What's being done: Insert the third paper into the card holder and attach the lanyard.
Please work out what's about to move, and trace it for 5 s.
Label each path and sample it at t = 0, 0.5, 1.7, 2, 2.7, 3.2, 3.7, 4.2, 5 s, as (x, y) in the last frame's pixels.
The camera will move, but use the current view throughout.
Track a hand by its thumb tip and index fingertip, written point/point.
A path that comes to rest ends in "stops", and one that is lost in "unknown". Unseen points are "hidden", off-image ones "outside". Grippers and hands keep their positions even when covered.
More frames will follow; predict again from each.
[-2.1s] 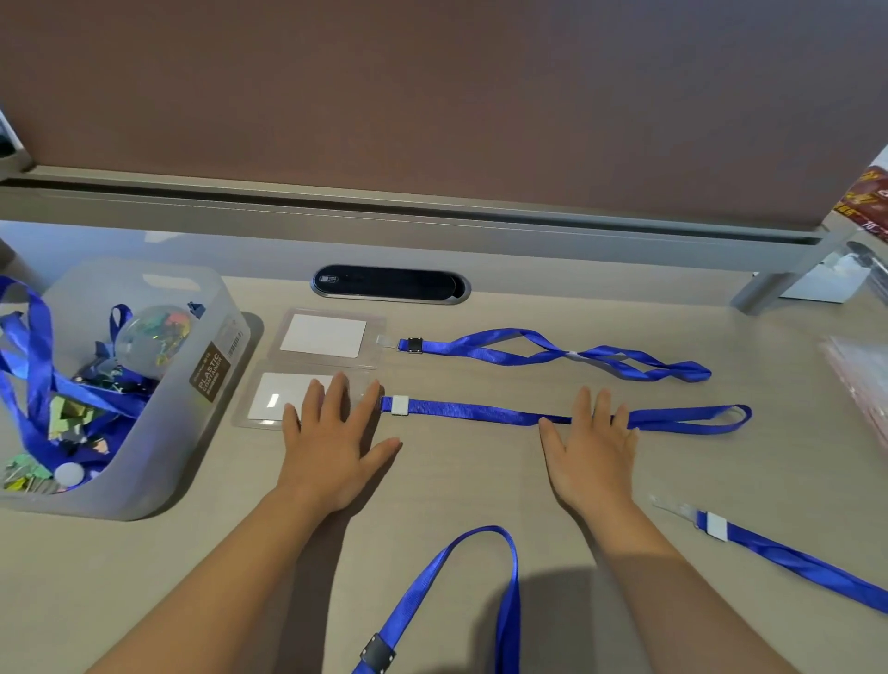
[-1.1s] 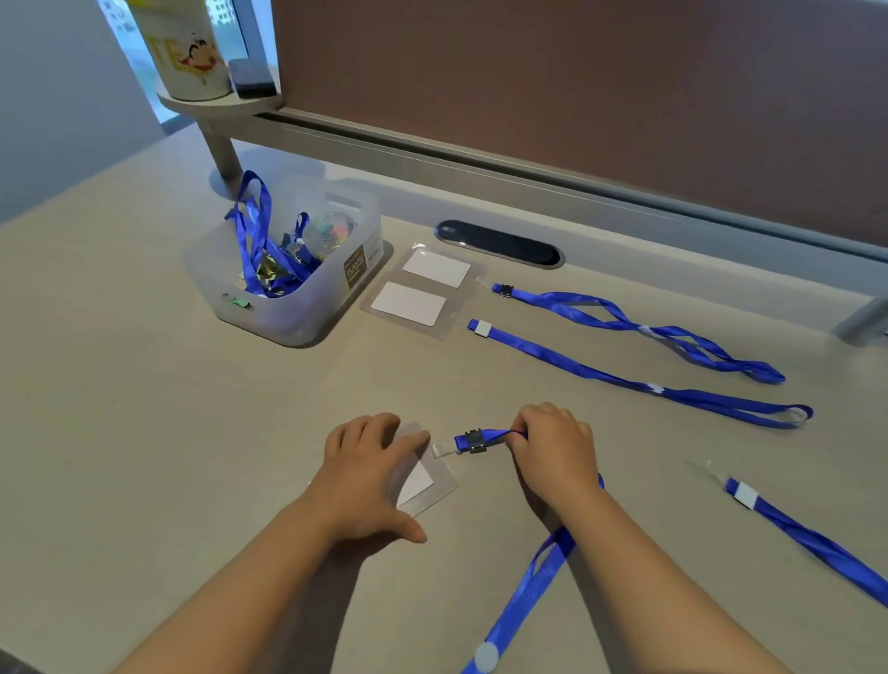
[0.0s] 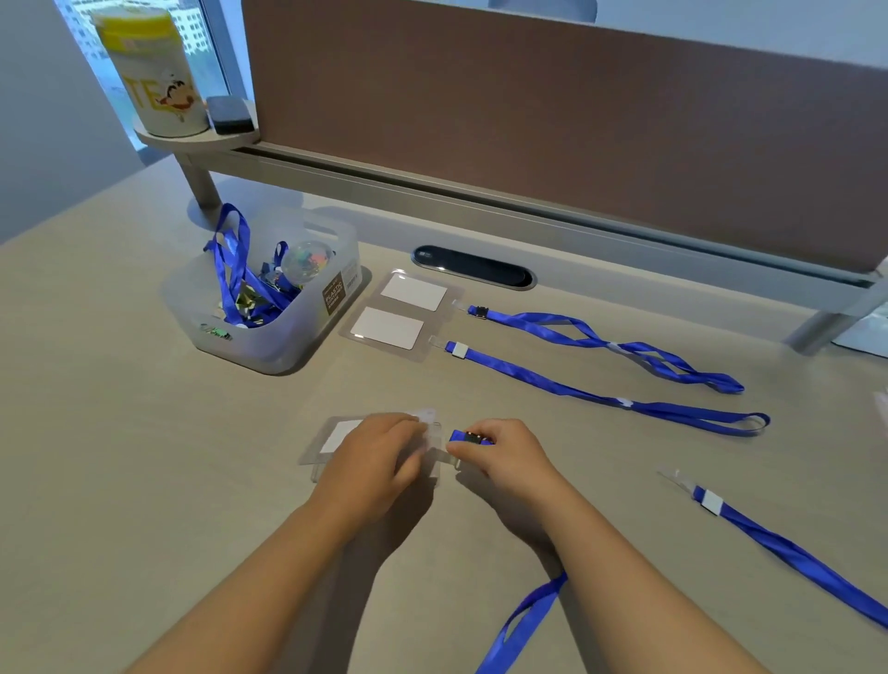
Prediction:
clear card holder with white paper: (358, 436) (411, 410) (444, 421) (446, 433) (427, 388) (393, 354) (378, 348) (377, 408) (221, 260)
blue lanyard with black buckle: (538, 600) (523, 537) (465, 514) (459, 519) (490, 509) (500, 504) (459, 480) (468, 554) (342, 302)
left hand: (423, 440)/(428, 414) (420, 382)/(418, 364) (457, 348)/(460, 363) (439, 343)/(449, 360) (425, 349)/(437, 350) (412, 343)/(421, 339) (396, 334)/(405, 329) (395, 398)/(405, 395) (225, 240)/(238, 234)
right hand: (446, 440)/(448, 445) (447, 400)/(442, 395) (457, 350)/(441, 359) (451, 351)/(435, 362) (452, 349)/(453, 367) (455, 363)/(453, 378) (489, 343)/(469, 326) (437, 516)/(463, 433) (323, 256)/(328, 240)

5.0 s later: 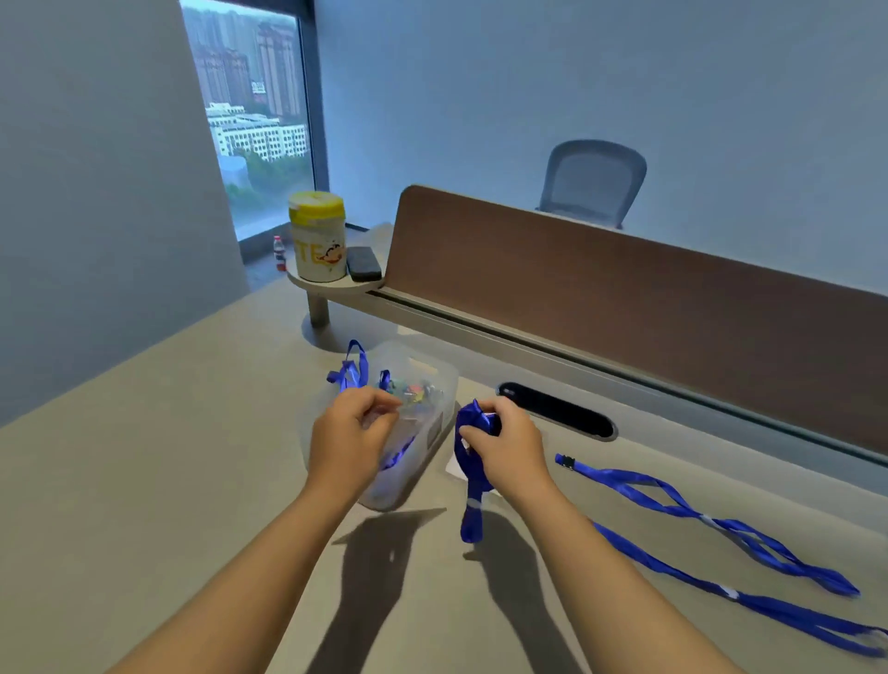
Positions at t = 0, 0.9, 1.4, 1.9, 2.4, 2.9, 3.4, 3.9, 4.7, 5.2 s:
clear card holder with white paper: (388, 428) (390, 354) (663, 570) (708, 625) (730, 615) (748, 609) (718, 582) (688, 583) (669, 580) (655, 539)
blue lanyard with black buckle: (473, 466) (380, 423) stops
left hand: (390, 407)/(399, 401) (389, 347)/(400, 342) (668, 562)/(681, 562) (730, 625)/(732, 618) (718, 575)/(740, 578) (725, 585)/(769, 605) (711, 569)/(741, 555) (718, 589)/(724, 567) (675, 534)/(669, 536) (672, 563)/(680, 539)
right hand: (463, 424)/(465, 407) (437, 388)/(449, 367) (756, 633)/(754, 605) outside (768, 607)/(743, 614) (764, 603)/(766, 624) (750, 553)/(751, 588) (706, 567)/(706, 584) (684, 541)/(664, 550) (681, 530)/(673, 533)

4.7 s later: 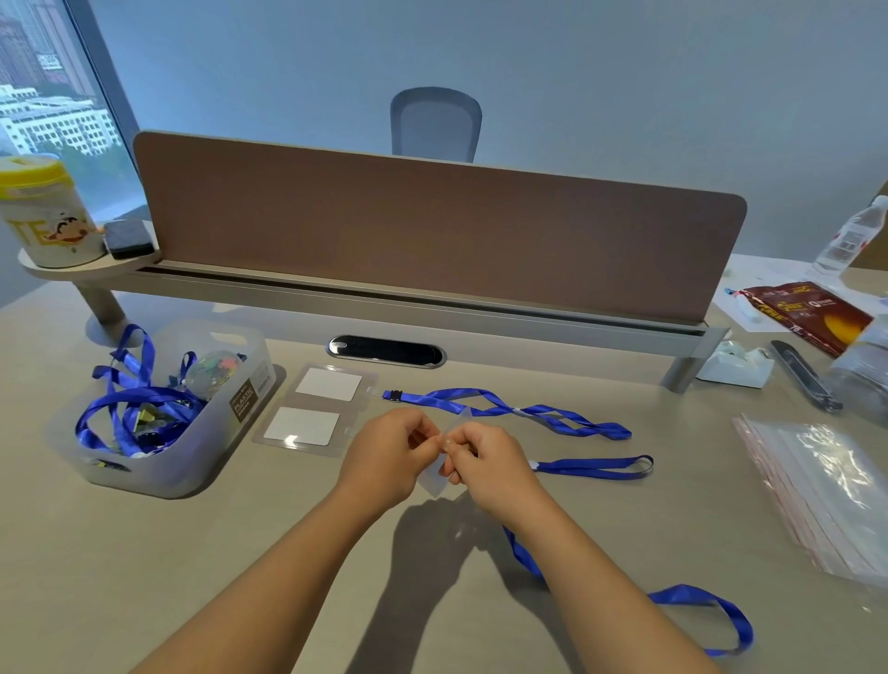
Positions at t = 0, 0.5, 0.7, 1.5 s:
clear card holder with white paper: (434, 470) (414, 437) (410, 435) (308, 503)
blue lanyard with black and white buckle: (530, 563) (523, 615) (506, 621) (557, 589)
left hand: (440, 428)/(438, 432) (436, 454)/(435, 430) (401, 422)/(416, 414) (386, 576)/(343, 494)
right hand: (443, 432)/(429, 445) (440, 423)/(425, 427) (430, 450)/(429, 433) (413, 558)/(435, 492)

